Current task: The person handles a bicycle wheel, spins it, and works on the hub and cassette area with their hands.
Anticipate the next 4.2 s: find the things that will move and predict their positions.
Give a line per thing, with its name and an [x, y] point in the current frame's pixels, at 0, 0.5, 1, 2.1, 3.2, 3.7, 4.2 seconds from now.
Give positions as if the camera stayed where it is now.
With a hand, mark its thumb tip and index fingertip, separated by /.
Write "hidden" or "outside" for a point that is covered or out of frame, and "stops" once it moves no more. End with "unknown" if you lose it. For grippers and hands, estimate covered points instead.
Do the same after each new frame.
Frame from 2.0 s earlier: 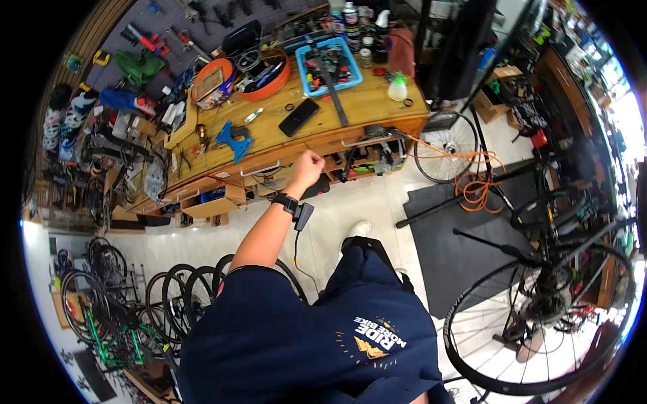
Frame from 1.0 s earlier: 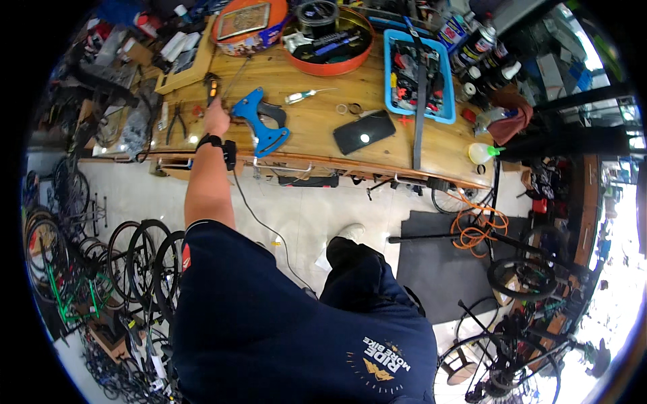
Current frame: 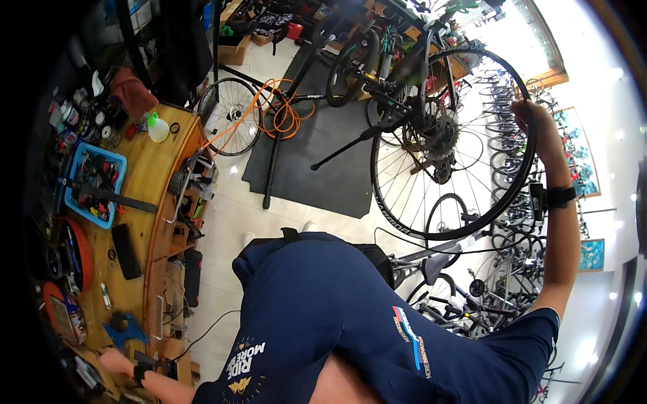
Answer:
black tireless rear bicycle wheel with cassette: [445, 139] [490, 147] [518, 158] [521, 151] [546, 165] stops
quick-release skewer rod with black lever: hidden hidden [257, 152] [431, 77] [553, 99] [559, 117] [548, 95]
small black skewer end nut: hidden hidden hidden hidden [540, 111] [546, 129] [545, 111]
left hand: [97, 345]/[100, 352] [127, 224]/[115, 222] [287, 168]/[274, 159] [443, 132]/[451, 118] [575, 119]/[580, 112] [579, 129]/[585, 133] [558, 107]/[566, 103]
right hand: [531, 101]/[518, 103] [539, 99]/[519, 92] [535, 97]/[520, 91] [543, 95]/[523, 89] [558, 102]/[527, 92] [557, 122]/[537, 104] [551, 115]/[538, 109]

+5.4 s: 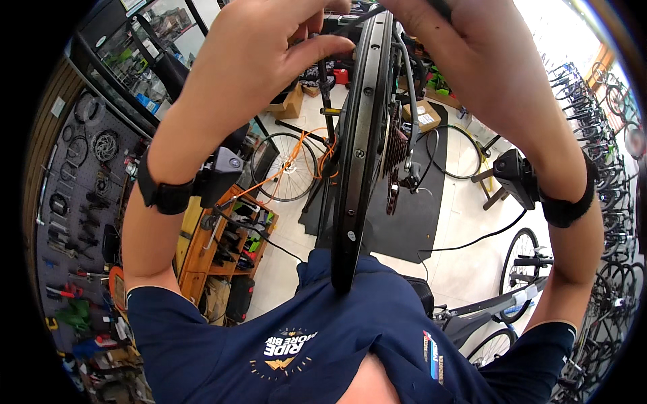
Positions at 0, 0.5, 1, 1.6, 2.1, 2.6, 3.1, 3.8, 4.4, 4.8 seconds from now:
black tireless rear bicycle wheel with cassette: [364, 149] [364, 149] [349, 156] [343, 163] [354, 159] [359, 156] [372, 151] [367, 146] stops
quick-release skewer rod with black lever: [364, 17] [327, 42] [267, 165] [310, 149] [315, 145] [321, 136] [342, 138] hidden hidden hidden
left hand: [338, 39]/[341, 15] [288, 74]/[292, 67] [250, 162]/[254, 164] [288, 155]/[289, 156] [292, 151]/[294, 152] [301, 132]/[298, 141] [327, 111]/[332, 116] [335, 141]/[340, 151] [334, 128]/[330, 145] [335, 131]/[335, 146]
right hand: outside [400, 23]/[392, 21] [431, 120]/[406, 122] [380, 104]/[378, 100] [384, 106]/[383, 103] [381, 105]/[383, 106] [368, 116]/[368, 118] [445, 155]/[436, 157] [419, 155]/[411, 155] [415, 165]/[414, 161]

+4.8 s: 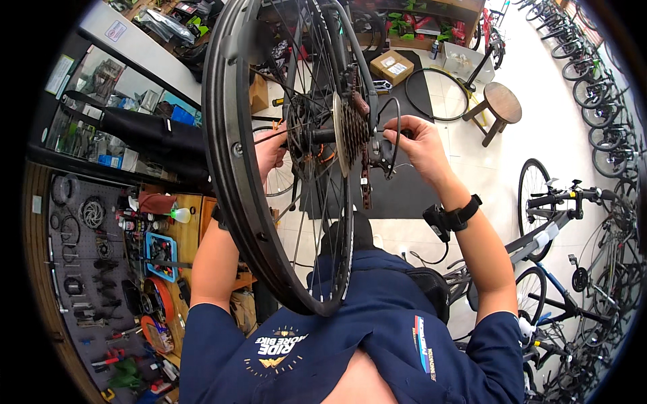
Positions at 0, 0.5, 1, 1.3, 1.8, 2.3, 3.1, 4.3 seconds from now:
left hand: [285, 123]/[291, 140] [285, 128]/[287, 143] [284, 129]/[291, 139] [281, 132]/[287, 142] [279, 128]/[289, 139] [284, 131]/[290, 144] [281, 131]/[284, 148] [278, 133]/[275, 141]
right hand: [386, 133]/[384, 128] [380, 128]/[378, 127] [395, 137]/[392, 127] [381, 138]/[381, 131] [382, 123]/[386, 138] [383, 120]/[381, 139] [395, 118]/[381, 136] [376, 125]/[378, 146]

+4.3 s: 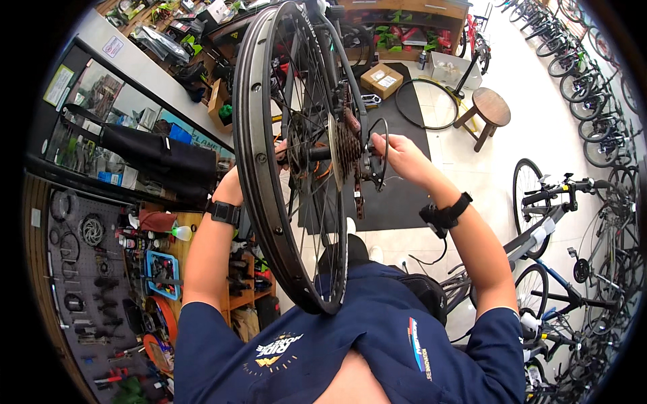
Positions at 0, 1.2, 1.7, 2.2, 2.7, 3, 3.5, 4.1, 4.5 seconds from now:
left hand: [278, 148]/[276, 156] [287, 142]/[282, 159] [287, 153]/[288, 164] [289, 153]/[283, 168] stops
right hand: [372, 136]/[375, 156] [361, 131]/[385, 155] [372, 149]/[372, 148] [375, 150]/[381, 154] [376, 147]/[379, 148] [368, 130]/[377, 150] [362, 132]/[378, 157] [374, 143]/[386, 156] [373, 148]/[377, 149]

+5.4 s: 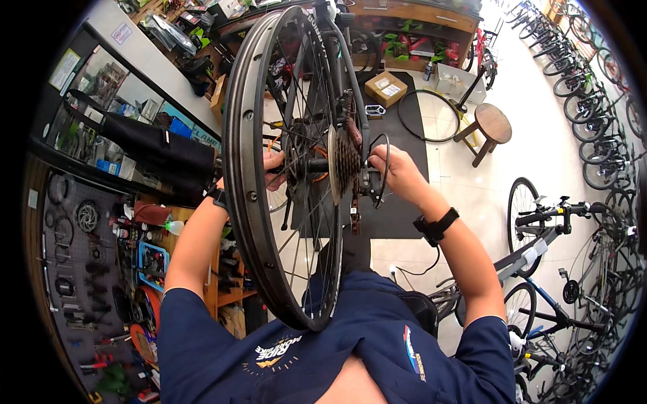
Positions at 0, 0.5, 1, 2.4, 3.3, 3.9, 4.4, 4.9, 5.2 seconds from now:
left hand: [284, 151]/[277, 174] [284, 150]/[279, 175] [282, 149]/[279, 175] [268, 162]/[274, 168] [269, 160]/[276, 162] [268, 160]/[271, 166] [267, 164]/[274, 165] [269, 163]/[275, 168] [270, 158]/[277, 162]
right hand: [371, 158]/[377, 160] [369, 162]/[371, 163] [367, 154]/[371, 164] [355, 146]/[373, 167] [370, 159]/[376, 163] [373, 157]/[374, 158] [373, 158]/[375, 156] [369, 156]/[374, 160] [362, 147]/[374, 162]

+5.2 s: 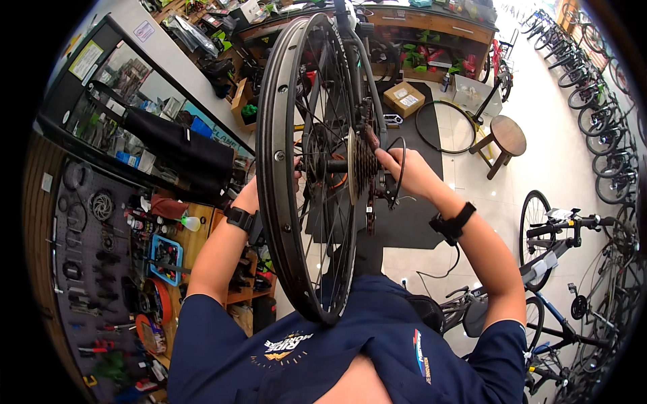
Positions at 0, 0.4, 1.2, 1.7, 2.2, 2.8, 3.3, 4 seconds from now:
left hand: [290, 159]/[297, 164] [289, 159]/[293, 166] [304, 156]/[310, 159] [309, 161]/[299, 175] [302, 167]/[308, 167] [304, 161]/[309, 167] [303, 163]/[310, 166] [294, 172]/[307, 164]
right hand: [379, 153]/[390, 168] [376, 149]/[386, 170] [377, 149]/[381, 174] [374, 153]/[389, 176] [383, 152]/[398, 175] [396, 153]/[401, 173] [411, 164]/[409, 165] [405, 151]/[402, 167]

